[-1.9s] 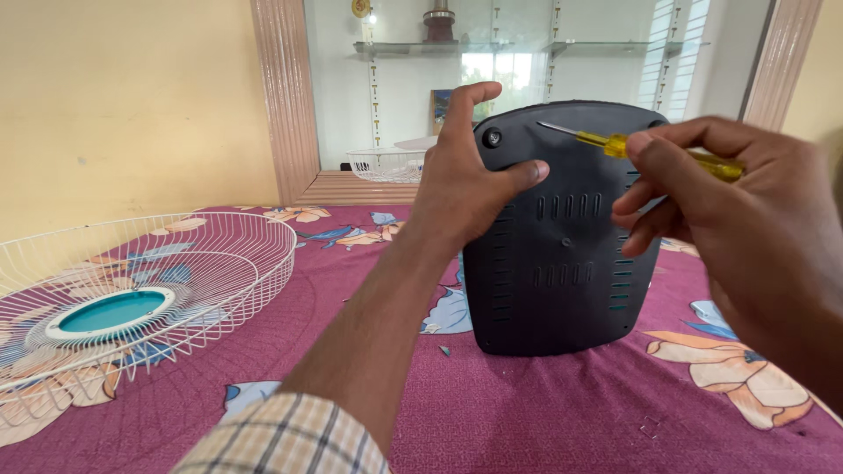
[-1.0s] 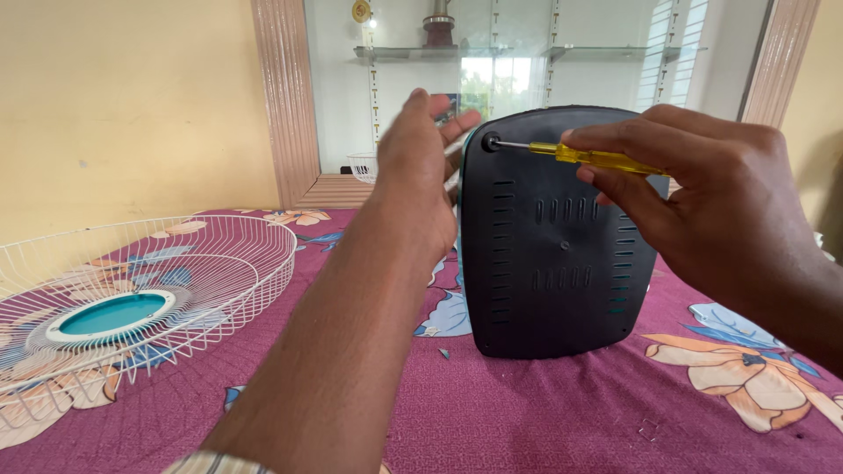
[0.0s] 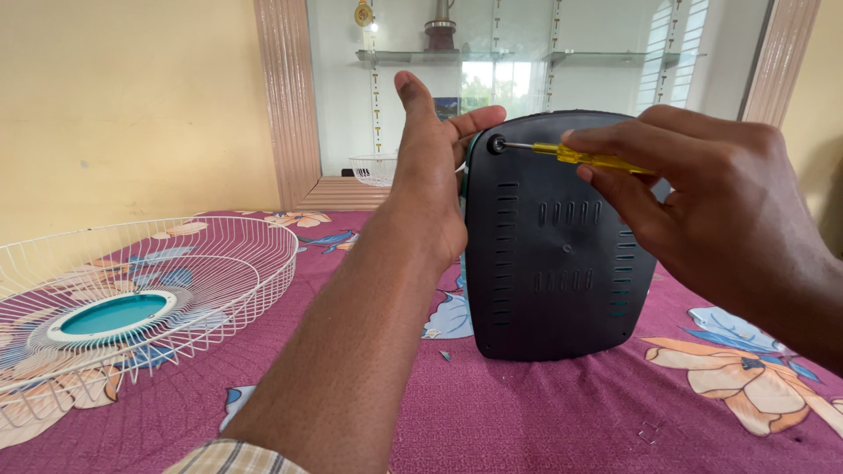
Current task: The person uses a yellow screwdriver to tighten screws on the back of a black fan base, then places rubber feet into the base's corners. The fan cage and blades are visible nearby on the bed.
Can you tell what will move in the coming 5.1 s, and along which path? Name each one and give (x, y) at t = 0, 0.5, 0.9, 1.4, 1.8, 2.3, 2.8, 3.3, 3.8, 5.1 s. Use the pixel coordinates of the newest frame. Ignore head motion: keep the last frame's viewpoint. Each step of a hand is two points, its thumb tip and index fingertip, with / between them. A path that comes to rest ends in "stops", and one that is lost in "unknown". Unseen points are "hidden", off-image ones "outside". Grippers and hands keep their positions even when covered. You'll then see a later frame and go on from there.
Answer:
yellow screwdriver: (584, 157) (566, 148) (554, 164) (605, 151) (595, 170) (607, 161) (590, 157) (584, 152) (567, 166) (599, 157)
metal screw in rubber foot: (497, 144) (491, 143) (477, 147) (477, 148) (477, 148) (507, 142) (507, 142) (507, 141) (485, 152) (509, 138)
left hand: (397, 77)/(506, 120) (387, 69)/(504, 119) (375, 79)/(484, 126) (449, 96)/(482, 114) (428, 47)/(520, 84) (442, 50)/(529, 94) (446, 50)/(532, 97) (439, 34)/(534, 93) (408, 58)/(513, 105) (496, 90)/(521, 144)
right hand: (585, 175)/(575, 146) (561, 160)/(561, 139) (551, 163)/(562, 182) (601, 165)/(594, 145) (595, 188)/(585, 153) (608, 180)/(599, 148) (597, 172)/(583, 150) (572, 164)/(575, 136) (584, 161)/(576, 191) (607, 172)/(598, 143)

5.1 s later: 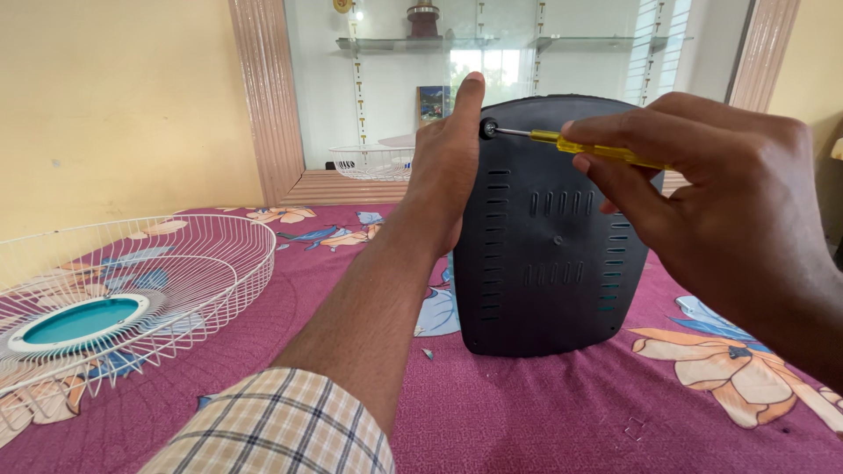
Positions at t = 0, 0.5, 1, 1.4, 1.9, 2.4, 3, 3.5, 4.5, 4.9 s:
yellow screwdriver: (580, 145) (563, 146) (558, 132) (547, 136) (552, 128) (585, 153) (576, 153) (570, 146) (545, 159) (533, 165)
table fan with black base: (556, 229) (554, 230) (553, 232) (554, 231) (551, 230) (539, 232) (537, 232) (542, 233) stops
metal screw in rubber foot: (489, 128) (484, 129) (484, 133) (483, 134) (482, 133) (455, 149) (455, 149) (455, 149) (466, 151) (466, 149)
left hand: (474, 78)/(503, 134) (470, 83)/(498, 138) (473, 89)/(502, 141) (469, 100)/(495, 140) (457, 106)/(484, 125) (429, 116)/(456, 159) (423, 120)/(456, 164) (426, 120)/(445, 146) (437, 127)/(443, 129) (444, 135)/(445, 130)
right hand: (588, 160)/(578, 130) (573, 165)/(562, 138) (566, 143)/(552, 124) (552, 146)/(540, 129) (557, 114)/(574, 141) (601, 145)/(615, 156) (591, 178)/(585, 139) (577, 164)/(566, 130) (553, 174)/(545, 145) (530, 172)/(539, 156)

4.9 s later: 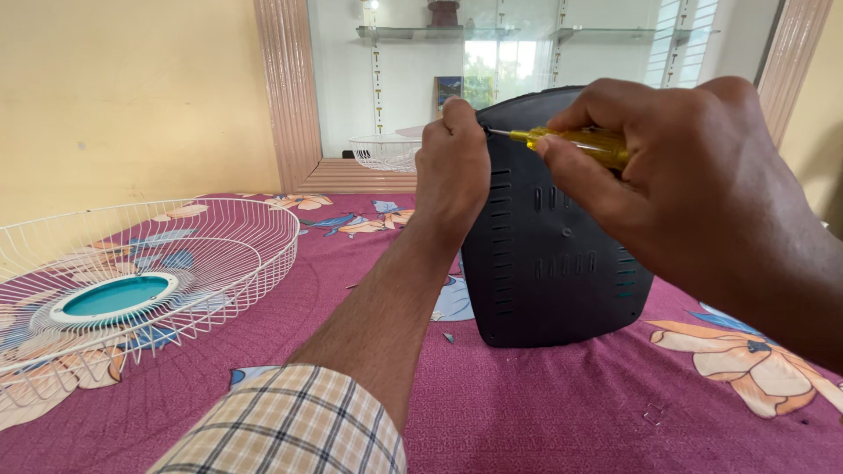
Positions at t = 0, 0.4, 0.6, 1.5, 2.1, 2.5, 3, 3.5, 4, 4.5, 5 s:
yellow screwdriver: (560, 142) (564, 146) (591, 141) (575, 148) (563, 147) (568, 130) (562, 124) (574, 134) (583, 134) (568, 143) (567, 126)
right hand: (557, 149)/(566, 134) (580, 131)/(576, 179) (606, 123)/(590, 167) (576, 167)/(568, 130) (570, 170)/(558, 136) (574, 143)/(567, 111) (566, 111)/(587, 112) (585, 108)/(578, 146) (584, 151)/(581, 118) (583, 161)/(571, 135) (575, 135)/(565, 109)

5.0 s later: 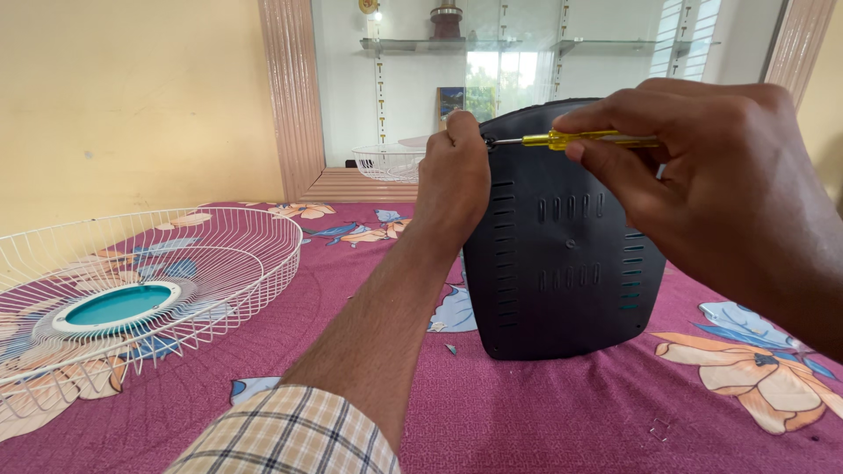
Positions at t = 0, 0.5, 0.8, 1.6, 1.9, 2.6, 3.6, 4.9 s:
yellow screwdriver: (572, 140) (567, 149) (585, 168) (575, 148) (566, 150) (606, 186) (726, 241) (691, 297)
table fan with black base: (569, 232) (568, 231) (569, 232) (569, 230) (571, 232) (569, 230) (552, 222) (552, 222)
left hand: (461, 121)/(470, 126) (464, 126)/(470, 129) (466, 130)/(468, 125) (467, 135)/(466, 124) (464, 117)/(477, 132) (448, 104)/(469, 125) (655, 241)/(667, 191) (695, 324)/(669, 277)
right hand: (580, 149)/(570, 122) (587, 135)/(600, 187) (610, 147)/(597, 191) (580, 162)/(577, 135) (569, 142)/(582, 139) (637, 164)/(633, 219) (754, 239)/(732, 247) (707, 288)/(706, 287)

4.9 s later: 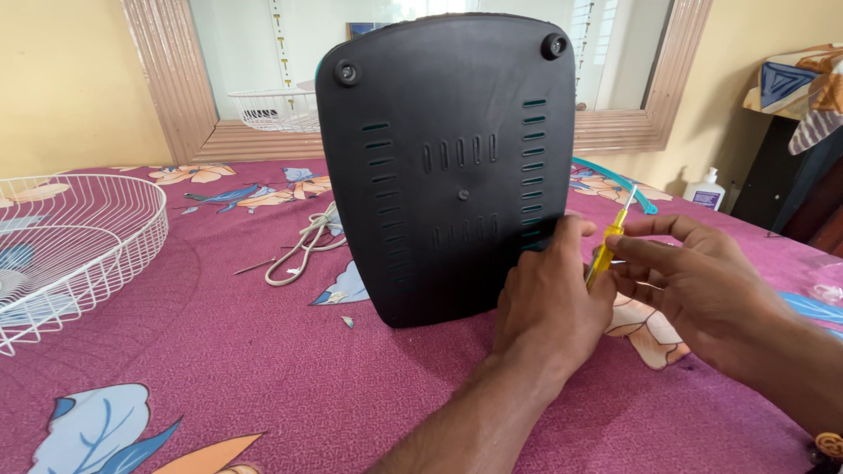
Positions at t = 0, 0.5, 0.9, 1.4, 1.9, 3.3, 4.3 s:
yellow screwdriver: (607, 248) (587, 252) (590, 261) (594, 273) hidden hidden hidden
table fan with black base: (454, 174) (454, 174) (454, 174) (454, 174) (454, 174) (454, 174) (431, 182)
left hand: (608, 276)/(586, 227) (596, 257)/(579, 233) (597, 265)/(581, 243) (613, 265)/(594, 240) (666, 274)/(648, 233) (682, 230)/(685, 189) (343, 143)/(300, 157)
right hand: (623, 237)/(623, 236) (590, 260)/(599, 273) (592, 267)/(595, 274) (719, 220)/(711, 222) (718, 242)/(718, 231) (685, 232)/(679, 236) (575, 190)/(558, 204)

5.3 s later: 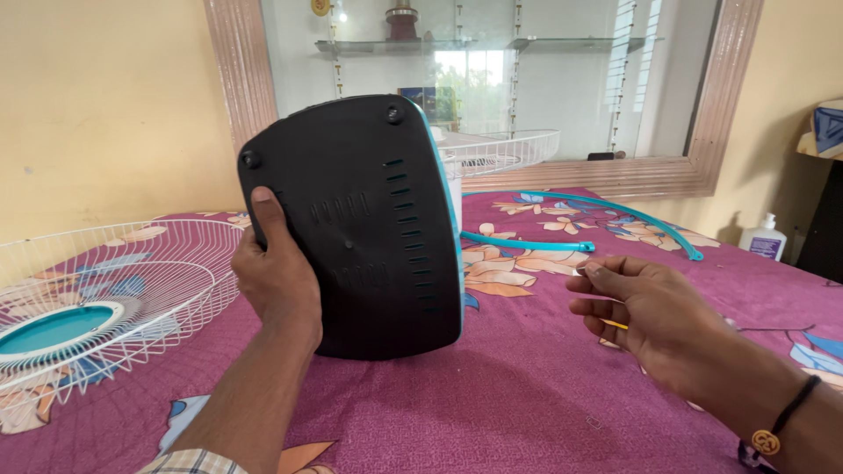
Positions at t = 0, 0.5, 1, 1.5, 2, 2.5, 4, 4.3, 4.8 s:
table fan with black base: (352, 230) (363, 231) (370, 230) (422, 223) (467, 223) (503, 223) (521, 220) (524, 223) (534, 200)
small metal screw: (581, 270) (579, 272) hidden hidden hidden hidden (588, 242) (574, 250) (560, 258)
left hand: (264, 187)/(305, 238) (271, 186)/(307, 246) (278, 219)/(330, 273) (321, 208)/(356, 243) (364, 212)/(402, 240) (399, 218)/(420, 226) (472, 259)/(467, 260) (481, 306)/(478, 294) (479, 263)/(487, 274)
right hand: (596, 265)/(583, 279) (591, 267)/(580, 283) (585, 281)/(576, 286) (575, 283)/(562, 284) (572, 277)/(560, 277) (602, 268)/(585, 269) (589, 255)/(589, 239) (581, 260)/(575, 249) (571, 269)/(565, 263)

